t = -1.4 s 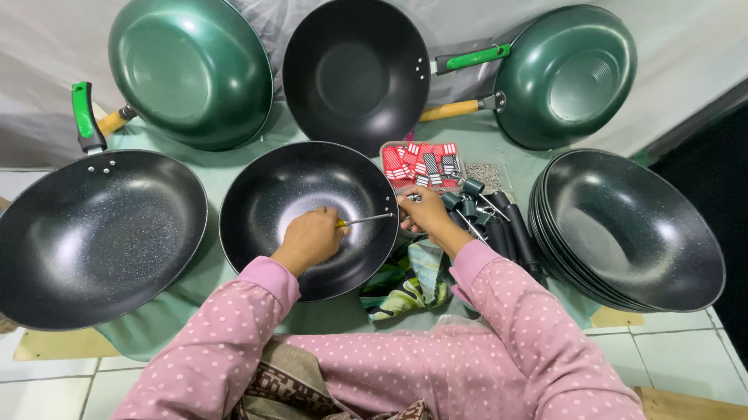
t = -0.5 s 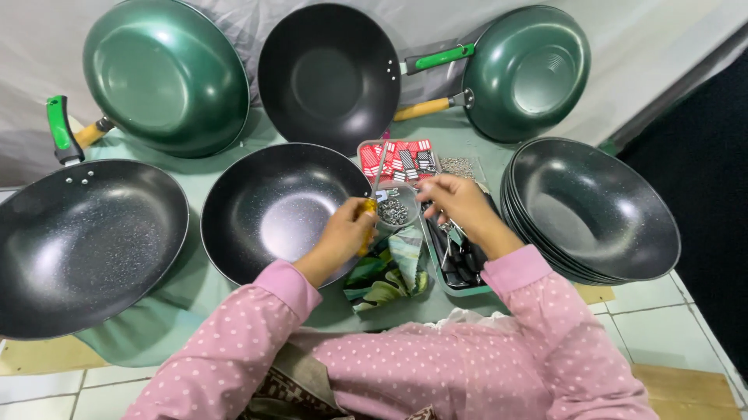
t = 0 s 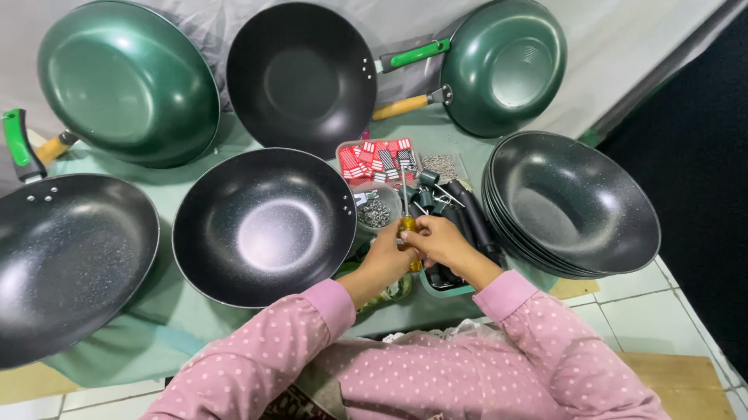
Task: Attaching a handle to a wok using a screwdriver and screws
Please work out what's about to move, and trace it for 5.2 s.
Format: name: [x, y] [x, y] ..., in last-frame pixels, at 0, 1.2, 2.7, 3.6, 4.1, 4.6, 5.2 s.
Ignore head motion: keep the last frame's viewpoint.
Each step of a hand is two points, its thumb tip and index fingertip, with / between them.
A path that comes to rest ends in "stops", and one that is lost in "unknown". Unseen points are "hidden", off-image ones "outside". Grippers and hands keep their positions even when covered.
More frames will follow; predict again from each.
yellow-handled screwdriver: [407, 218] [417, 274] [402, 280] stops
black speckled wok with metal bracket: [265, 228] [265, 228] [265, 228] [262, 229] [255, 235] stops
black cylindrical handle grip: hidden hidden [343, 197] [404, 175] [401, 190] [400, 212] [397, 214]
left hand: [417, 246]/[419, 227] [419, 281]/[406, 261] [338, 189]/[332, 177] [360, 217]/[354, 195] [368, 218]/[365, 199] [365, 235]/[358, 218] [361, 235]/[358, 217]
right hand: [403, 235]/[408, 233] [443, 226]/[445, 227] [362, 225]/[361, 202] [400, 185]/[406, 170] [395, 203]/[392, 181] [405, 223]/[396, 205] [403, 223]/[393, 207]

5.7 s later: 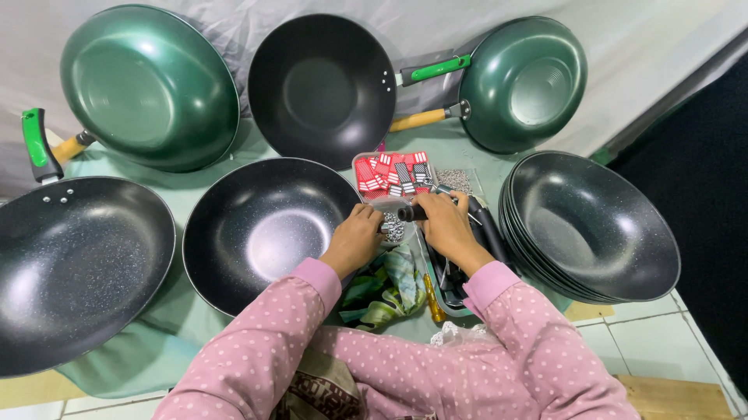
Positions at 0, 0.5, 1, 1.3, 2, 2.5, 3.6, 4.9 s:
black cylindrical handle grip: [421, 212] [417, 221] [414, 223] [412, 223] [409, 223] [413, 222] [405, 224] [413, 220]
right hand: [426, 222]/[413, 205] [420, 235]/[414, 217] [413, 235]/[407, 218] [411, 235]/[407, 218] [407, 235]/[403, 218] [414, 234]/[407, 217] [404, 236]/[398, 220] [417, 231]/[410, 213]

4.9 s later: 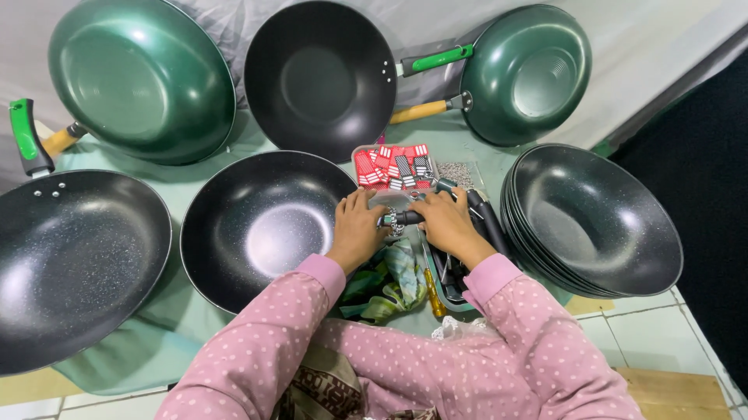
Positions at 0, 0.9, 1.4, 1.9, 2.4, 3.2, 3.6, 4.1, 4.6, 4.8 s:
left hand: [389, 232]/[386, 212] [388, 230]/[382, 214] [388, 230]/[382, 213] [387, 230]/[382, 213] [391, 229]/[386, 212] [391, 229]/[384, 213] [370, 208]/[373, 201] [390, 229]/[387, 214] [370, 224]/[374, 215] [371, 223]/[373, 216]

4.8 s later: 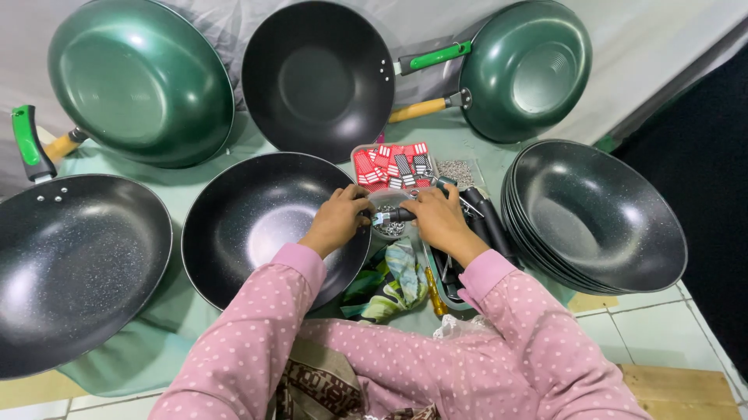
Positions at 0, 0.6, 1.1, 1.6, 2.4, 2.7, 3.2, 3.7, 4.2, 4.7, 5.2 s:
black cylindrical handle grip: [413, 212] [407, 208] [408, 207] [409, 208] [424, 200] stops
long metal eye bolt: hidden hidden hidden hidden hidden hidden hidden hidden hidden [460, 175] [383, 182]
dark green handle end cap: hidden hidden hidden hidden hidden hidden hidden hidden hidden [455, 162] [390, 198]
left hand: [368, 223]/[370, 215] [383, 227]/[377, 205] [385, 222]/[378, 208] [386, 223]/[380, 208] [409, 220]/[408, 201] [442, 256]/[445, 236] [445, 273]/[443, 246] [441, 270]/[441, 244] [438, 261]/[438, 236] [419, 237]/[416, 215] [405, 223]/[413, 221]
right hand: [415, 224]/[406, 206] [410, 216]/[397, 200] [414, 217]/[403, 201] [413, 217]/[401, 201] [476, 189]/[472, 176] [463, 224]/[456, 218] [453, 233]/[451, 228] [461, 230]/[464, 218] [468, 230]/[466, 226] [473, 211]/[472, 207] [405, 237]/[396, 231]

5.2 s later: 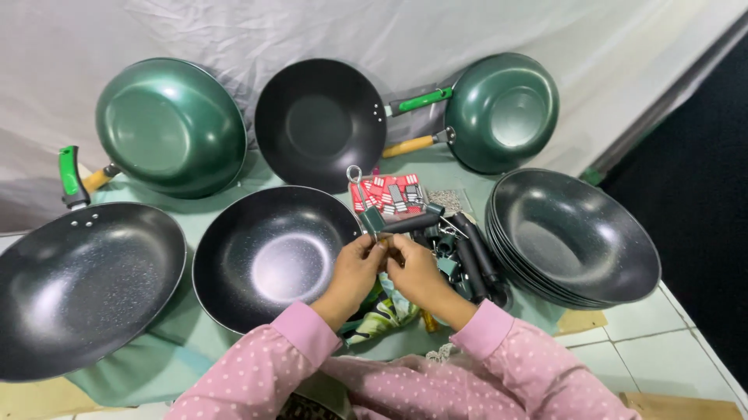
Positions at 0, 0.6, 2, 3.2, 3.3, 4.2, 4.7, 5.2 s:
long metal eye bolt: [365, 205] [347, 213] [342, 217] [370, 213] [370, 213] [383, 218] [383, 218] [362, 221]
dark green handle end cap: [372, 219] [330, 218] [366, 231] [321, 217] [321, 217] [334, 249] [335, 247] [321, 221]
left hand: [385, 241]/[393, 240] [315, 225]/[326, 219] [369, 241]/[362, 217] [315, 212]/[323, 191] [314, 213]/[323, 193] [330, 235]/[338, 230] [330, 236]/[339, 231] [316, 214]/[326, 200]
right hand: [387, 255]/[379, 250] [391, 232]/[403, 191] [381, 236]/[371, 234] [409, 223]/[399, 221] [410, 223]/[399, 221] [423, 203]/[416, 201] [418, 202]/[411, 200] [395, 240]/[386, 236]

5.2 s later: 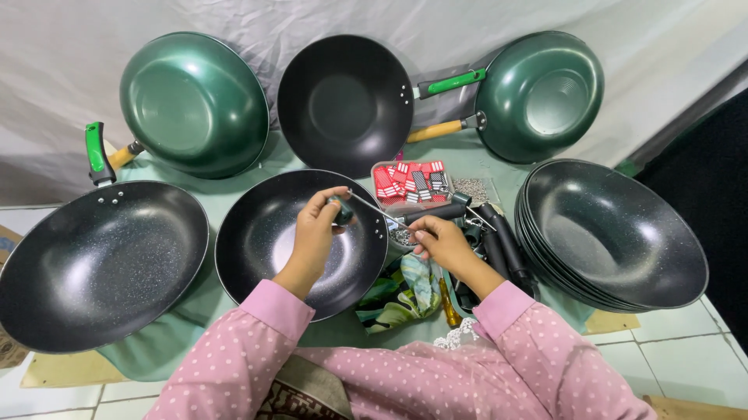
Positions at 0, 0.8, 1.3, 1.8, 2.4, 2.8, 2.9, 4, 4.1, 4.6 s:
long metal eye bolt: [383, 212] [383, 218] [373, 218] [373, 222] [380, 223] [379, 216] [384, 216] [383, 219] [384, 219] [427, 213]
dark green handle end cap: [341, 212] [350, 214] [331, 200] [340, 201] [399, 235] [403, 223] [410, 218] [378, 217] [406, 228] [443, 212]
left hand: [337, 205]/[347, 190] [350, 211]/[359, 195] [314, 191]/[320, 182] [349, 204]/[324, 179] [339, 201]/[349, 192] [330, 208]/[333, 205] [339, 220]/[339, 214] [346, 206]/[342, 203] [345, 206]/[341, 202] [383, 223]/[384, 216]
right hand: [418, 233]/[409, 228] [410, 239]/[401, 236] [413, 237]/[403, 234] [410, 239]/[399, 236] [411, 238]/[404, 225] [421, 222]/[418, 213] [429, 215]/[426, 207] [420, 227]/[412, 220] [421, 225]/[414, 218] [467, 201]/[473, 194]

